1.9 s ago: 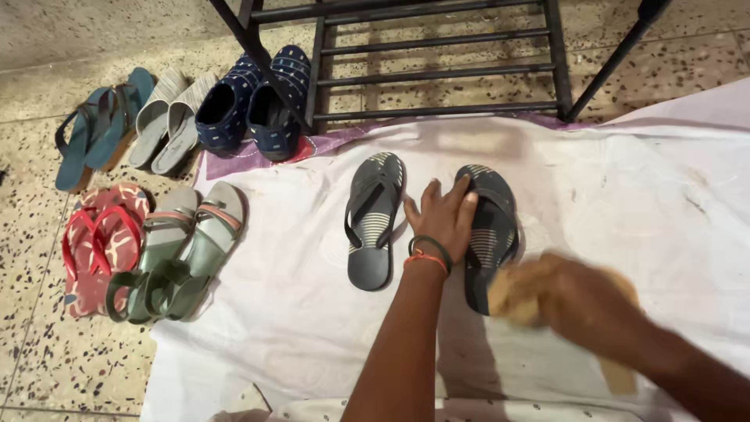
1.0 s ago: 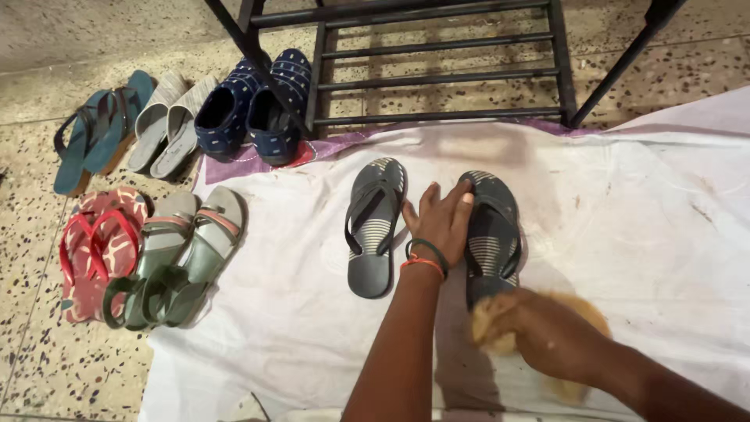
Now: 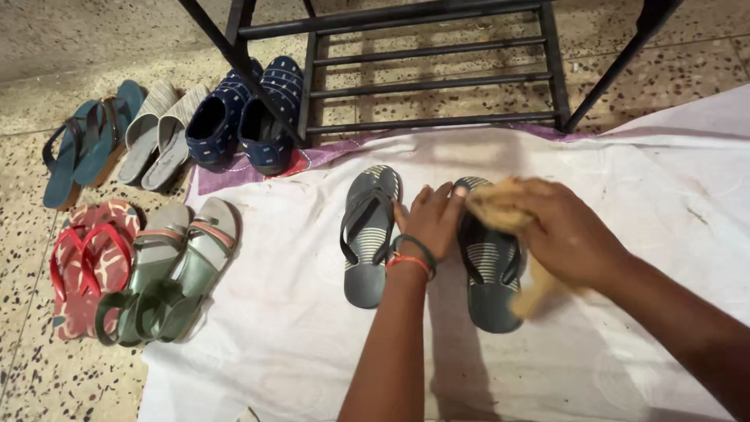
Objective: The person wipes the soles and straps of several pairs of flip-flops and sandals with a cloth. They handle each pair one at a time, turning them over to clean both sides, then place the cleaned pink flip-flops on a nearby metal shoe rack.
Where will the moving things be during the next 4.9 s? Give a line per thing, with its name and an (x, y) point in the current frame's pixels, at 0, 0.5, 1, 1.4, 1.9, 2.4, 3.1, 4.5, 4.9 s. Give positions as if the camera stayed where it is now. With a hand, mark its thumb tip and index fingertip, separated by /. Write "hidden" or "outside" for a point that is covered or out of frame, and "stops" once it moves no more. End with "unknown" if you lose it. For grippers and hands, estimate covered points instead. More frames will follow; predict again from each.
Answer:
yellow cleaning cloth: (516, 229) (526, 323) (513, 227) (548, 235) (526, 206) (572, 269) (646, 273) (576, 205) (569, 282)
black striped flip-flop: (491, 256) (479, 256) (486, 251) (486, 245) (483, 242) (485, 241) (470, 237) (494, 235) (479, 226)
left hand: (462, 193)/(452, 181) (485, 218)/(455, 187) (513, 259)/(450, 205) (522, 262)/(469, 214) (520, 263)/(470, 218) (524, 266)/(451, 216) (461, 214)/(428, 209) (455, 218)/(479, 188) (442, 214)/(466, 188)
right hand: (531, 230)/(495, 202) (511, 296)/(507, 242) (512, 224)/(484, 190) (520, 205)/(505, 177) (503, 199)/(479, 188) (538, 238)/(530, 218) (604, 222)/(591, 188) (570, 160)/(550, 133) (553, 237)/(526, 234)

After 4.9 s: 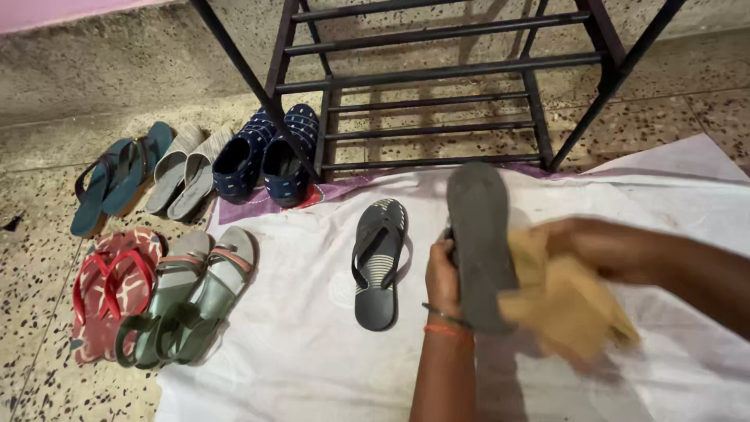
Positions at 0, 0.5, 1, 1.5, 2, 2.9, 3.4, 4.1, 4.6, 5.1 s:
yellow cleaning cloth: (562, 299) (666, 285) (614, 267) (542, 288) (507, 254) (493, 250) (463, 249) (471, 245) (489, 261) (479, 288)
black striped flip-flop: (480, 249) (495, 232) (528, 250) stops
black striped flip-flop: (379, 264) (379, 264) (379, 264) (398, 248) (446, 257) (447, 255) (440, 262) (443, 259) (444, 259) (436, 258)
left hand: (447, 236)/(468, 214) (510, 235)/(470, 199) (449, 231)/(419, 206) (416, 259)/(383, 224) (479, 284)/(406, 250) (475, 281)/(414, 241) (466, 281)/(435, 250) (471, 277)/(418, 245) (465, 275)/(408, 246) (446, 270)/(400, 245)
right hand: (546, 257)/(522, 256) (634, 245)/(606, 226) (570, 227)/(565, 203) (499, 259)/(490, 236) (487, 228)/(475, 196) (474, 217)/(470, 193) (439, 241)/(417, 239) (453, 216)/(430, 205) (468, 243)/(453, 231) (466, 251)/(461, 239)

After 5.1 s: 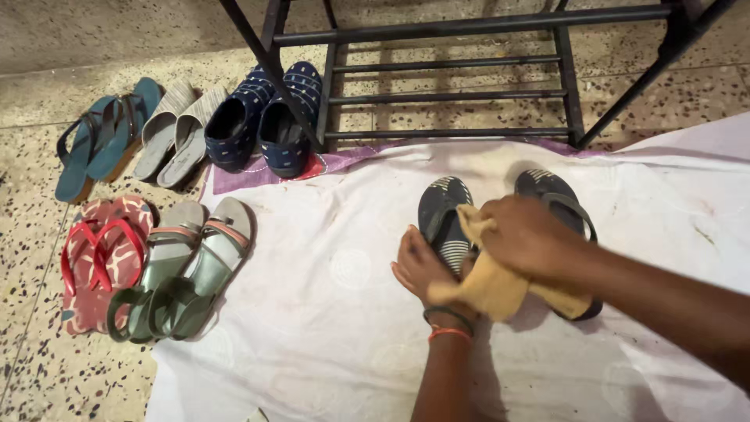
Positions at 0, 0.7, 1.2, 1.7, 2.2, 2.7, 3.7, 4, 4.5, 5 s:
yellow cleaning cloth: (498, 275) (485, 258) (502, 293) (481, 299) (511, 309) (531, 338) (540, 311) (546, 337) (478, 246) (488, 299)
left hand: (460, 252)/(410, 226) (437, 207)/(434, 196) (435, 200)/(432, 190) (430, 199)/(434, 192) (432, 201)/(430, 191) (427, 212)/(419, 201) (432, 243)/(424, 229) (436, 242)/(418, 223) (487, 274)/(401, 244) (478, 279)/(412, 246)
right hand: (486, 235)/(479, 220) (439, 277)/(433, 222) (468, 297)/(436, 264) (463, 261)/(454, 238) (477, 283)/(452, 269) (509, 351)/(468, 332) (508, 309)/(453, 283) (513, 319)/(476, 309) (472, 218)/(441, 193) (450, 277)/(429, 261)

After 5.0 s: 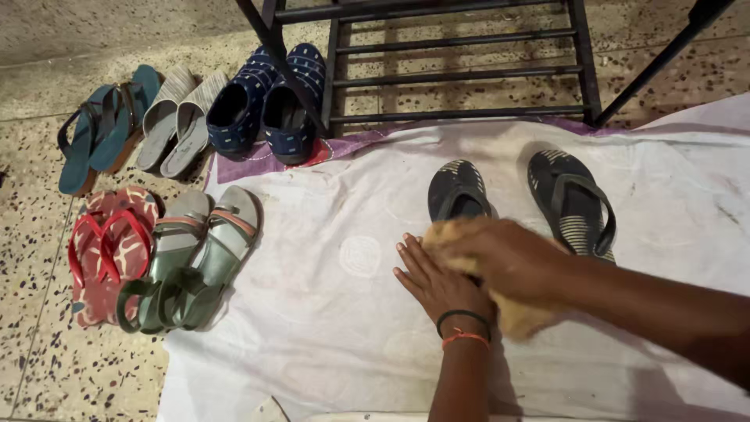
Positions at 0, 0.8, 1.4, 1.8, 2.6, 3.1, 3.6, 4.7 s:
yellow cleaning cloth: (498, 287) (522, 298) (472, 237) (480, 236) (548, 268) (505, 232) (566, 263) (482, 207)
left hand: (487, 268)/(419, 236) (473, 262)/(407, 235) (486, 256)/(427, 214) (492, 253)/(425, 217) (488, 255)/(424, 219) (492, 254)/(426, 220) (487, 257)/(427, 221) (497, 255)/(439, 225)
right hand: (460, 266)/(437, 250) (504, 293)/(471, 284) (465, 226)/(450, 183) (487, 232)/(463, 197) (511, 238)/(507, 227) (489, 230)/(448, 199) (532, 224)/(510, 216) (456, 230)/(442, 226)

